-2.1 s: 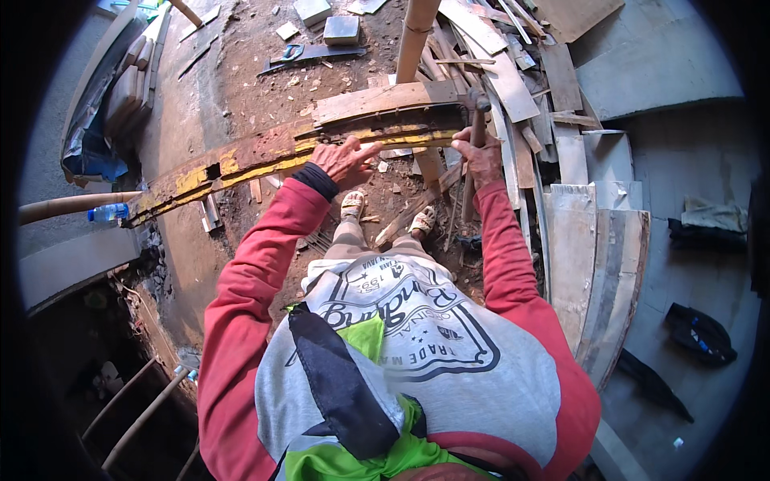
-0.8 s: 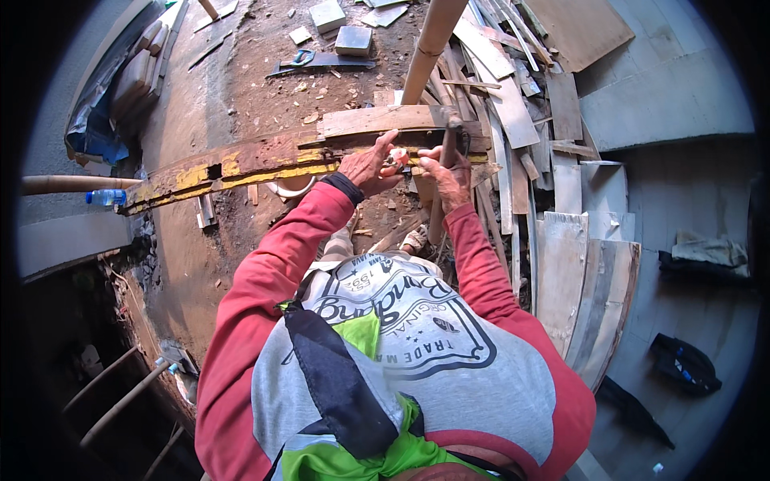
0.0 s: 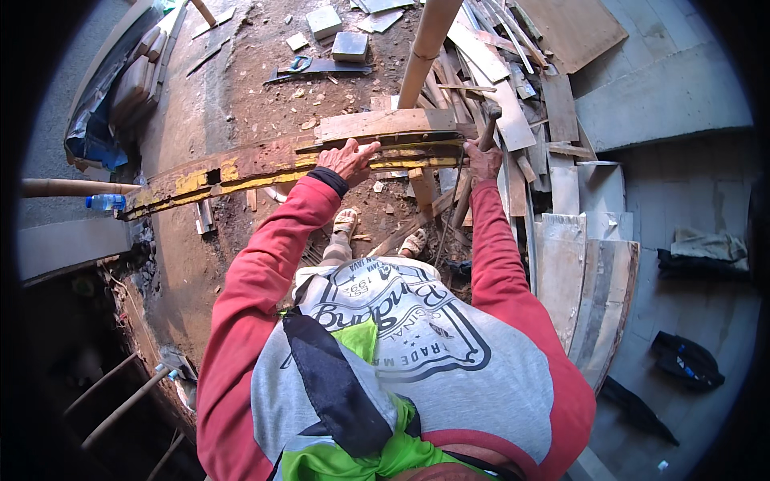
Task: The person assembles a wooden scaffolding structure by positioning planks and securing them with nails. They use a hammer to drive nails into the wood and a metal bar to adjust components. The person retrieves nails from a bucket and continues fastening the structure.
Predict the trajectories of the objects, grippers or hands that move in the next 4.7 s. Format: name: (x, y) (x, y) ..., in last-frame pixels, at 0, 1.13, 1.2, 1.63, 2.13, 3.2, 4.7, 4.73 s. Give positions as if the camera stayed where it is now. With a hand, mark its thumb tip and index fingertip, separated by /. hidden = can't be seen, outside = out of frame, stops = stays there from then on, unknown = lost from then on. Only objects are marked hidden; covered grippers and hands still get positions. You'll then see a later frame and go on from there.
wooden-handled hammer: (482, 147) (476, 137) (476, 136) (477, 136) (480, 145) (442, 170) (423, 175) (418, 175)
orange tape measure: (365, 156) hidden hidden hidden hidden (262, 168) stops
left hand: (364, 167)/(372, 147) (353, 163)/(365, 140) (352, 162)/(365, 141) (355, 165)/(365, 140) (358, 188)/(367, 166) (268, 172)/(252, 157) (369, 145)/(368, 134) (369, 146)/(368, 134)
right hand: (467, 144)/(472, 143) (463, 141)/(468, 144) (463, 141)/(468, 144) (463, 140)/(467, 142) (462, 146)/(466, 145) (422, 179)/(425, 176) (429, 193)/(432, 168) (425, 193)/(428, 168)

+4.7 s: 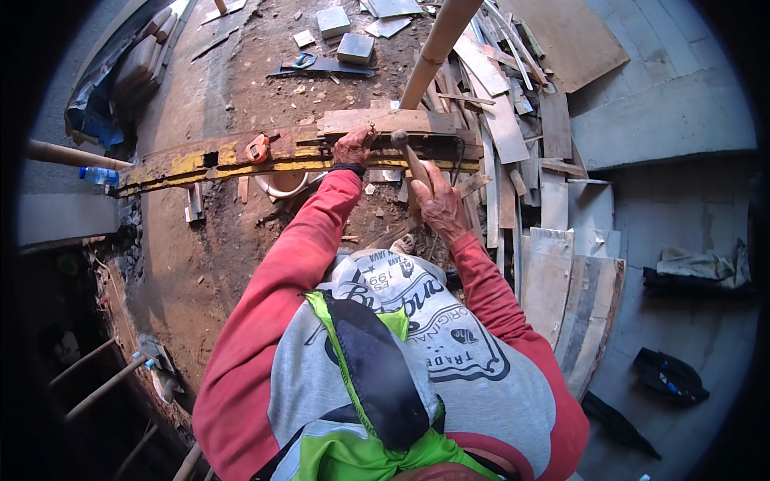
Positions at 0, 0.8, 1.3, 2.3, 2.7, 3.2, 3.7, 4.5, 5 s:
wooden-handled hammer: (416, 168) (392, 141) (392, 142) (405, 128) (399, 134) (415, 141) (396, 140) (406, 137) (408, 143)
left hand: (369, 139)/(369, 127) (370, 148)/(374, 124) (370, 145)/(374, 128) (370, 149)/(375, 126) (366, 150)/(374, 129) (373, 135)/(368, 123) (359, 148)/(361, 129) (365, 151)/(373, 123) (360, 158)/(362, 137)
right hand: (422, 186)/(427, 163) (394, 163)/(402, 149) (396, 165)/(405, 155) (399, 157)/(410, 142) (394, 162)/(407, 144) (398, 163)/(413, 141) (398, 172)/(411, 162) (408, 161)/(420, 154) (412, 172)/(423, 163)

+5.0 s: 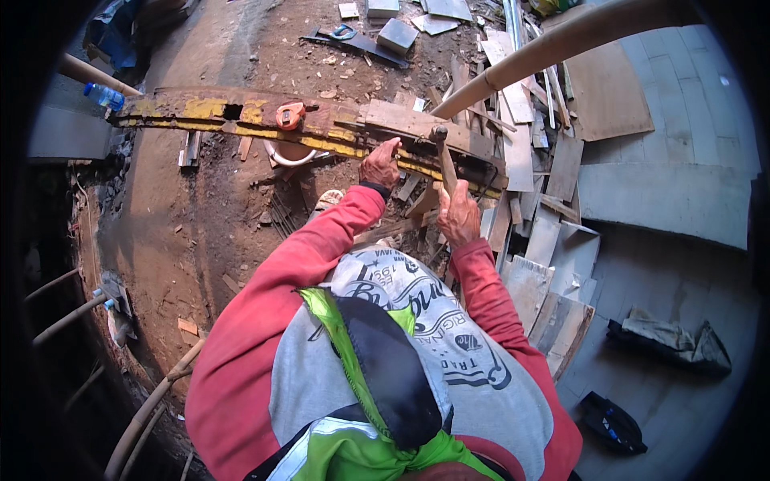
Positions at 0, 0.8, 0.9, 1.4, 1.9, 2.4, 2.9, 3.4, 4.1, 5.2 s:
wooden-handled hammer: (446, 166) (455, 169) (440, 174) (451, 159) (420, 211) (432, 216) (417, 205) (446, 208) (503, 191) (494, 170)
orange tape measure: (290, 115) (290, 115) (290, 115) (290, 115) (290, 115) (290, 115) (288, 117) (410, 219) (372, 173) hidden
left hand: (388, 162)/(398, 143) (386, 160)/(393, 142) (388, 162)/(395, 143) (384, 160)/(392, 142) (380, 169)/(386, 157) (337, 169)/(344, 160) (292, 129)/(283, 110) (416, 232)/(408, 214) (370, 186)/(378, 168) (380, 153)/(375, 148)
right hand: (442, 196)/(455, 189) (442, 190)/(456, 188) (437, 195)/(449, 194) (447, 188)/(463, 185) (419, 233)/(430, 227) (424, 235)/(436, 232) (406, 221)/(419, 215) (422, 211)/(431, 204) (486, 191)/(492, 189) (481, 173)/(492, 175)

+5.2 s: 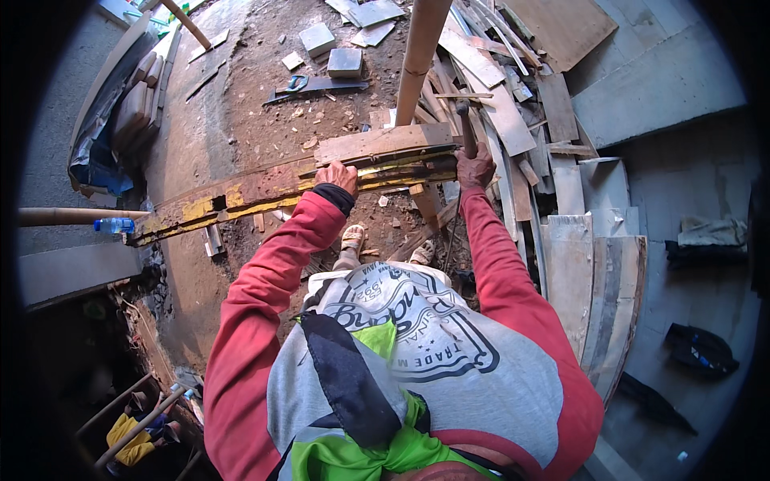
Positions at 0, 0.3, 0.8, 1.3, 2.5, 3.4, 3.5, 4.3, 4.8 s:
wooden-handled hammer: (469, 144) (469, 142) (471, 141) (473, 152) (452, 188) (457, 195) (452, 192) (407, 167) (406, 177)
orange tape measure: hidden hidden hidden (326, 213) (252, 188) (247, 194) stops
left hand: (351, 181)/(346, 178) (349, 178)/(347, 176) (350, 181)/(348, 176) (334, 222)/(335, 208) (262, 187)/(242, 177) (394, 152)/(385, 148) (391, 153)/(385, 149) (388, 155)/(389, 150) (379, 174)/(366, 131)
right hand: (458, 153)/(469, 151) (458, 153)/(469, 150) (458, 153)/(468, 148) (453, 159)/(461, 156) (437, 203)/(444, 201) (440, 211)/(447, 210) (440, 209)/(448, 201) (412, 192)/(421, 170) (408, 199)/(418, 179)

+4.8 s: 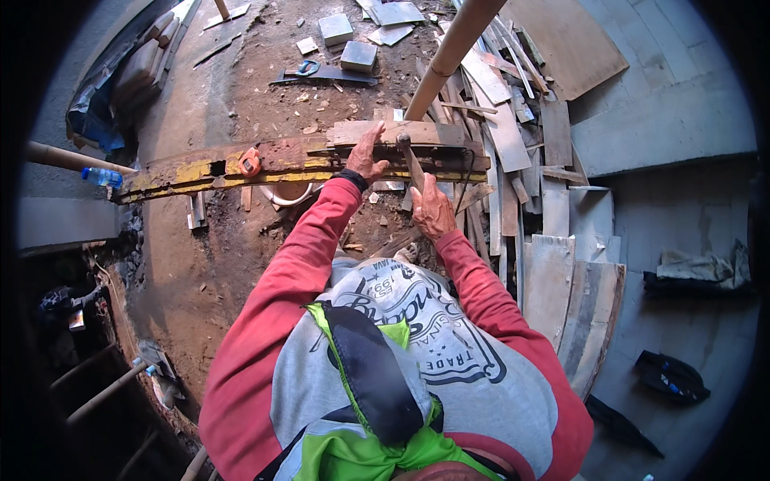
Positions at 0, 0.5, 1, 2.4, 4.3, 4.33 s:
wooden-handled hammer: (415, 170) (421, 166) (417, 174) (199, 165) (197, 202) (197, 202)
right hand: (415, 191)/(426, 174) (416, 189)/(429, 172) (416, 198)/(426, 180) (463, 222)/(486, 222) (325, 210)/(322, 204) (322, 207)/(320, 199)

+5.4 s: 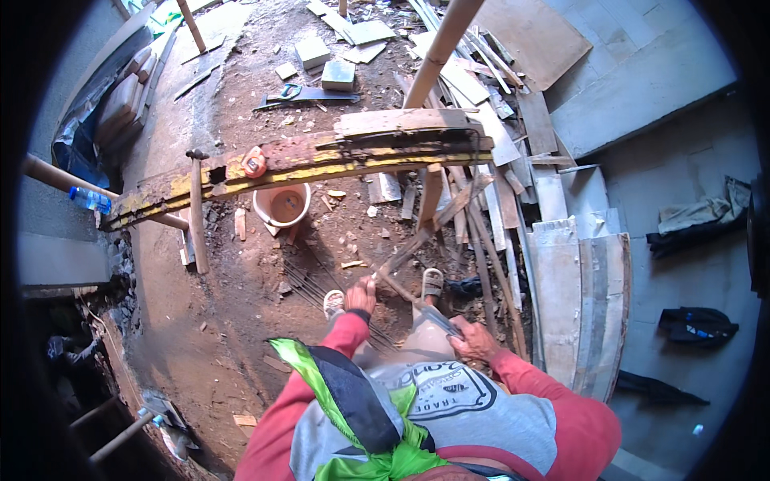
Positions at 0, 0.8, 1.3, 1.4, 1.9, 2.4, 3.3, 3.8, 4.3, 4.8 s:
flat metal bending bar: (436, 317) (559, 211) (541, 212) (539, 216) (545, 172) (596, 198) (497, 102) (473, 105) (492, 104) (532, 146)
thin hooked steel rod: (472, 180) (472, 180) (479, 181) (482, 182) (488, 193) (497, 166) (492, 133) (481, 135) (490, 132) (506, 133)
left hand: (373, 284)/(372, 281) (463, 211)/(455, 216) (471, 203)/(473, 213) (478, 204)/(479, 213) (491, 206)/(488, 213) (474, 209)/(469, 208) (404, 225)/(396, 219) (399, 236)/(390, 230) (397, 236)/(390, 228) (397, 227)/(388, 219)
right hand: (451, 338)/(452, 325) (541, 251)/(545, 253) (525, 252)/(529, 252) (528, 253)/(533, 254) (536, 210)/(541, 214) (565, 211)/(566, 219) (505, 140)/(512, 135) (497, 134)/(497, 129) (508, 135)/(511, 129) (547, 178)/(548, 167)

